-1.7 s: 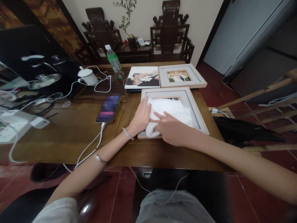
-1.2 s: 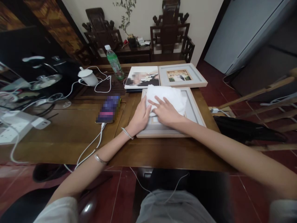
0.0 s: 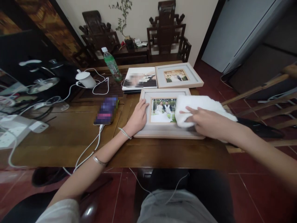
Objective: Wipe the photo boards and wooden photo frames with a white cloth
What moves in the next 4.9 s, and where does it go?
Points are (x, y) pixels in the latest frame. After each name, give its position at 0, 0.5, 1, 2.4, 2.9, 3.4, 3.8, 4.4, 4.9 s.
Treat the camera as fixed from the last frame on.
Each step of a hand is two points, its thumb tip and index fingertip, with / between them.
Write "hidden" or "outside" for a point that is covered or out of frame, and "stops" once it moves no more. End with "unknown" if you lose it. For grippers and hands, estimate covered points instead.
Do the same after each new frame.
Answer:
white folded cloth: (202, 111) (199, 103) (194, 98) (200, 123) (195, 114) (195, 115) (194, 115) (193, 109) (193, 123)
right hand: (200, 122)/(186, 124) (194, 116)/(186, 116) (196, 110)/(184, 110) (192, 138)/(181, 133) (187, 129)/(178, 123) (186, 132)/(177, 125) (186, 133)/(177, 125) (187, 123)/(177, 119) (184, 139)/(173, 136)

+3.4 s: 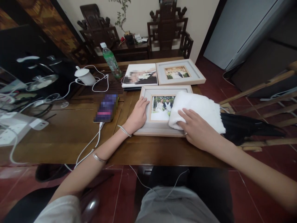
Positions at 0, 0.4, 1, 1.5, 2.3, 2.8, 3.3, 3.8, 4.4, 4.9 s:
white folded cloth: (196, 113) (195, 113) (194, 107) (194, 121) (176, 115) (175, 115) (188, 122) (202, 116) (178, 119) (190, 113)
right hand: (187, 130)/(178, 123) (186, 131)/(178, 123) (188, 121)/(178, 117) (184, 137)/(173, 134) (165, 131)/(158, 129) (165, 128)/(161, 129) (176, 136)/(170, 135) (189, 129)/(182, 130) (167, 134)/(161, 135) (180, 128)/(171, 127)

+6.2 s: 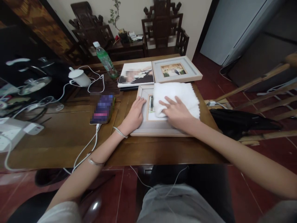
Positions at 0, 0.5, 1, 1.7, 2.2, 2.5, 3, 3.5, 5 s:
white folded cloth: (176, 100) (197, 110) (194, 106) (197, 125) (184, 93) (183, 121) (174, 97) (168, 128) (168, 100)
right hand: (169, 113)/(163, 114) (192, 126)/(184, 125) (188, 122)/(178, 119) (186, 146)/(176, 142) (177, 107)/(168, 103) (175, 142)/(163, 137) (169, 111)/(157, 106) (164, 145)/(152, 145) (163, 115)/(152, 112)

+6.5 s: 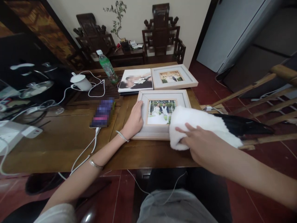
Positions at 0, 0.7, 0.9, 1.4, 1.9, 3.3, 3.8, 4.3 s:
white folded cloth: (201, 128) (176, 96) (172, 106) (165, 116) (168, 100) (173, 107) (176, 106) (175, 113)
left hand: (141, 115)/(144, 102) (147, 110)/(145, 102) (145, 109)/(145, 102) (147, 110)/(145, 102) (148, 114)/(145, 104) stops
right hand: (189, 147)/(179, 146) (171, 111)/(160, 107) (169, 121)/(156, 119) (162, 130)/(150, 130) (165, 114)/(155, 112) (172, 120)/(158, 117) (173, 120)/(161, 117) (172, 128)/(160, 126)

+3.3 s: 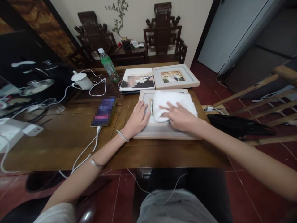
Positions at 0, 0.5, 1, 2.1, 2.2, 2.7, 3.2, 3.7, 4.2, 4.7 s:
white folded cloth: (174, 107) (178, 106) (177, 113) (175, 110) (175, 110) (176, 111) (177, 104) (180, 132) (187, 80) (192, 124)
right hand: (173, 120)/(160, 117) (175, 120)/(162, 117) (174, 128)/(162, 125) (176, 124)/(162, 123) (176, 124)/(162, 123) (175, 126)/(162, 123) (176, 116)/(163, 113) (179, 147)/(167, 150) (188, 96)/(173, 93) (188, 145)/(174, 140)

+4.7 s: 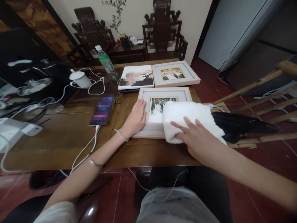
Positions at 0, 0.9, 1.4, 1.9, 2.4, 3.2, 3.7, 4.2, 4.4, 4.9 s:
white folded cloth: (192, 122) (182, 116) (181, 105) (179, 117) (177, 103) (175, 117) (179, 98) (177, 125) (175, 121) (178, 104)
right hand: (188, 144)/(173, 138) (177, 133)/(165, 128) (169, 118)/(163, 113) (171, 133)/(160, 129) (166, 118)/(160, 113) (169, 135)/(158, 130) (171, 111)/(163, 107) (170, 142)/(157, 139) (167, 137)/(155, 132) (167, 116)/(161, 113)

